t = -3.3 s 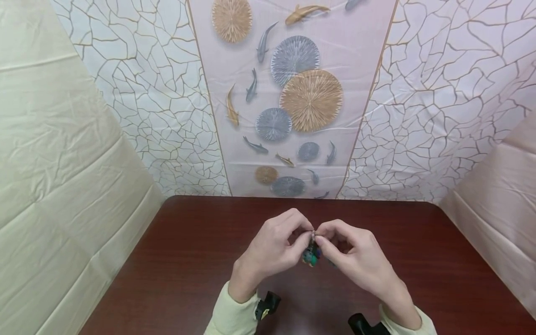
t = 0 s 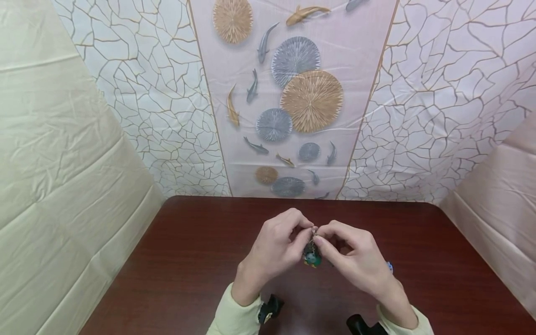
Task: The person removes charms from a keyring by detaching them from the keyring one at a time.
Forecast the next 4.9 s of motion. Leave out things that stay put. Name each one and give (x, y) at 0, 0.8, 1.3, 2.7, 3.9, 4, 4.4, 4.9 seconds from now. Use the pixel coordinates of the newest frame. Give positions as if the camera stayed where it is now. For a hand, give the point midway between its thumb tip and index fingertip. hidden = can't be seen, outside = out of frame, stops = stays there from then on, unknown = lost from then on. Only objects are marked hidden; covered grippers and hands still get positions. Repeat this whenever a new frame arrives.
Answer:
metal keyring with green and grey charms: (312, 250) (310, 247) (306, 238) (303, 242) stops
small grey and yellow charm: hidden hidden hidden (355, 265) (364, 274) stops
left hand: (315, 229) (315, 226) (309, 219) stops
right hand: (321, 242) (319, 241) (320, 243) (351, 248) (360, 260) (361, 260) (359, 251) (348, 239)

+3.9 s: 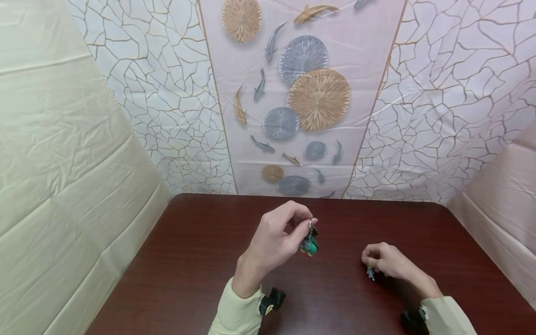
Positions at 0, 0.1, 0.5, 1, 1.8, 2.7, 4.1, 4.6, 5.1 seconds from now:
right hand: (366, 259) (367, 259) (366, 249) (354, 238) (329, 228) (319, 236) (321, 229) stops

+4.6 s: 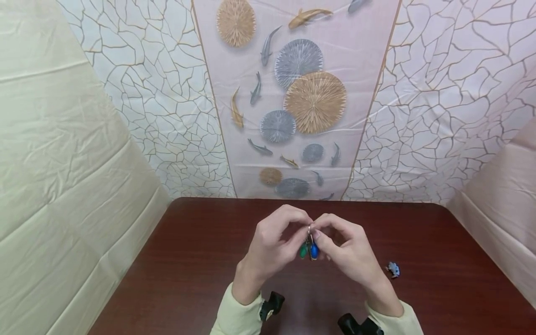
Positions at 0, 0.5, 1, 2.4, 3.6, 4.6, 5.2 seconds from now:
metal keyring with green and grey charms: (308, 244) (309, 244) (306, 244) (307, 245) (307, 245) (317, 250) (317, 251)
bright blue charm: (314, 251) (317, 253) (317, 258) (321, 259) (320, 257) (328, 255) hidden
left hand: (316, 224) (319, 227) (312, 225) (311, 229) (310, 232) (319, 235) (323, 234)
right hand: (317, 231) (318, 233) (315, 237) (316, 236) (315, 234) (328, 247) (327, 241)

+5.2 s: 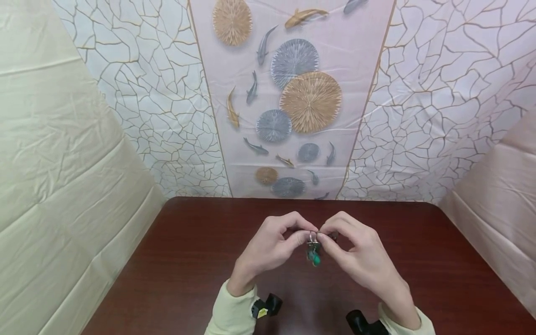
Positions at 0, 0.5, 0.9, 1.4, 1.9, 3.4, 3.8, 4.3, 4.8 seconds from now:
metal keyring with green and grey charms: (313, 249) (311, 247) (311, 247) (307, 249) (308, 246) (311, 249) (311, 247) (305, 239) (304, 243)
left hand: (319, 233) (316, 231) (316, 231) (314, 231) (314, 228) (312, 234) (310, 232) stops
right hand: (323, 239) (322, 234) (322, 234) (321, 237) (320, 240) (323, 242) (322, 243) (326, 242) (342, 244)

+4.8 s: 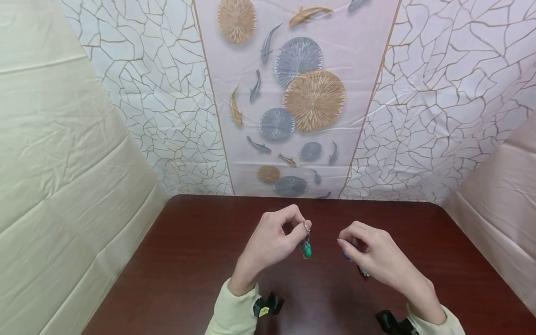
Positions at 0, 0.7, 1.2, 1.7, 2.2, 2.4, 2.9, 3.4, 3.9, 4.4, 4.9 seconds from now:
bright blue charm: (347, 256) (353, 265) (342, 271) (336, 273) stops
right hand: (344, 243) (352, 252) (342, 257) (337, 260) (341, 258) (342, 255) (335, 244) (334, 238) (327, 237) (319, 241) (316, 240)

